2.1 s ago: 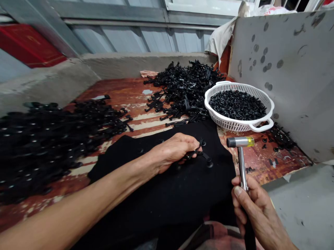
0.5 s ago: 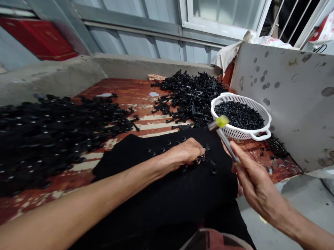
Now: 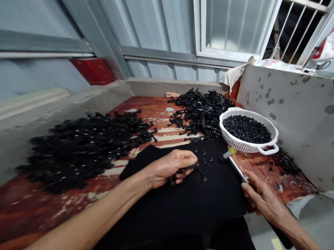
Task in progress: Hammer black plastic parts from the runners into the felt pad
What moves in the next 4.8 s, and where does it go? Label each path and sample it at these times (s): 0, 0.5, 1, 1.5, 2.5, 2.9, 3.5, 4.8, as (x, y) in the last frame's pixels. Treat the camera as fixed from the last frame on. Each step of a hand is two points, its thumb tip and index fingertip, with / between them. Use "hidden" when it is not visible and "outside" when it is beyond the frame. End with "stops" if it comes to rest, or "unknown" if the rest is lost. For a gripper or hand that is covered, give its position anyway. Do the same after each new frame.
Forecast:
small mallet with yellow and black head: (245, 181) (245, 176) (246, 175) (230, 186) (217, 189) (211, 188) (211, 195) (211, 192)
bunch of black plastic parts: hidden hidden (180, 129) (212, 191) (195, 201) (186, 205) (146, 161) (149, 162)
right hand: (241, 180)/(236, 168) (243, 178)/(238, 170) (243, 177)/(239, 173) (220, 191)/(217, 188) (206, 190)/(204, 183) (198, 187)/(201, 189) (202, 197)/(201, 195) (203, 198)/(202, 193)

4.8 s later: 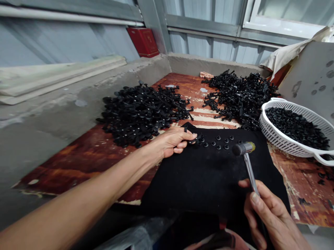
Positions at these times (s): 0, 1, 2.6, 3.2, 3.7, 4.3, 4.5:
small mallet with yellow and black head: (255, 187) (226, 144) (226, 143) (228, 142) (238, 155) (250, 170) (250, 170)
left hand: (198, 138)/(191, 137) (198, 138)/(190, 132) (194, 137)/(189, 132) (195, 140)/(187, 133) (201, 135)/(197, 134) stops
right hand: (249, 191)/(239, 184) (239, 164)/(223, 139) (233, 160)/(223, 138) (236, 163)/(222, 138) unknown

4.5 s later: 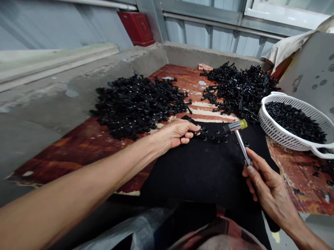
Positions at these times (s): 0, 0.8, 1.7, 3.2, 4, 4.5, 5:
small mallet with yellow and black head: (248, 162) (240, 155) (226, 156) (250, 176) (253, 176) (252, 175) (248, 153)
bunch of black plastic parts: (195, 130) (194, 128) (193, 130) (205, 143) stops
left hand: (199, 129)/(196, 128) (199, 129)/(195, 126) (198, 129)/(193, 127) (203, 137)/(204, 142) (204, 135)/(205, 141) (204, 136)/(205, 141) (202, 138)/(206, 143)
right hand: (247, 167)/(244, 149) (243, 167)/(235, 143) (239, 171)/(224, 149) (252, 182)/(244, 164) (253, 179)/(244, 164) (253, 178)/(245, 163) (250, 168)/(242, 144)

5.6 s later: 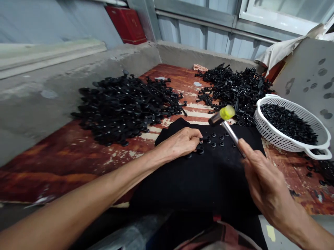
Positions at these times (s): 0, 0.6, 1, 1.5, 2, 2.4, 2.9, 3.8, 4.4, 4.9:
small mallet with yellow and black head: (240, 147) (230, 152) (244, 170) (246, 173) (249, 172) (250, 173) (250, 173) (250, 173) (250, 173) (246, 172)
bunch of black plastic parts: (198, 146) (199, 145) (190, 153) (185, 156) (199, 163) (206, 157) (209, 154) stops
left hand: (197, 142)/(200, 147) (196, 143)/(198, 146) (190, 139)/(190, 137) (180, 162)/(184, 146) (198, 159)/(193, 156) (202, 151)/(197, 157) (209, 144)/(202, 151) stops
right hand: (247, 169)/(237, 143) (246, 171)/(232, 146) (245, 175)/(239, 156) (246, 178)/(239, 163) (247, 177)/(241, 164) (249, 176)/(242, 163) (249, 175)/(242, 163) (249, 176)/(242, 163) (248, 175)/(241, 163) (247, 179)/(240, 156)

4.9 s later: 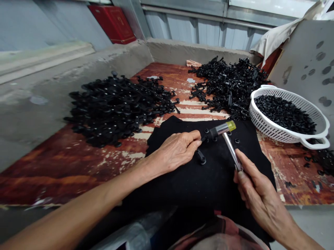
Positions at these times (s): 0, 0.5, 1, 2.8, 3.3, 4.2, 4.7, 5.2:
small mallet with yellow and black head: (238, 166) (242, 148) (228, 151) hidden hidden (261, 176) (242, 169) (245, 168)
bunch of black plastic parts: hidden hidden hidden (203, 92) (209, 108) (207, 150) (200, 149) (204, 120)
left hand: (200, 142)/(196, 148) (200, 141)/(197, 148) (199, 142)/(195, 149) (207, 94)/(202, 89) (215, 105)/(214, 104) (222, 150)/(213, 148) (213, 150)/(210, 145) (212, 117)/(211, 113)
right hand: (239, 173)/(233, 150) (249, 173)/(239, 141) (247, 173)/(231, 143) unknown

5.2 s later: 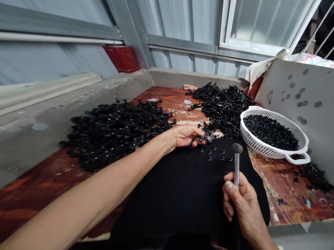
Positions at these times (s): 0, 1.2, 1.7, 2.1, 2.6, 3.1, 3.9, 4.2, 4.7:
bunch of black plastic parts: (198, 140) (208, 186) (196, 167) (190, 149) stops
left hand: (206, 137)/(205, 133) (220, 184)/(214, 184) (209, 167)/(203, 165) (196, 149)/(189, 146) stops
right hand: (226, 179)/(224, 180) (218, 181)/(218, 184) (224, 178)/(222, 178) (225, 179)/(223, 178) (224, 178)/(222, 178) (224, 178)/(221, 177) (223, 178)/(221, 178) (223, 178)/(221, 178) (227, 179)/(220, 176)

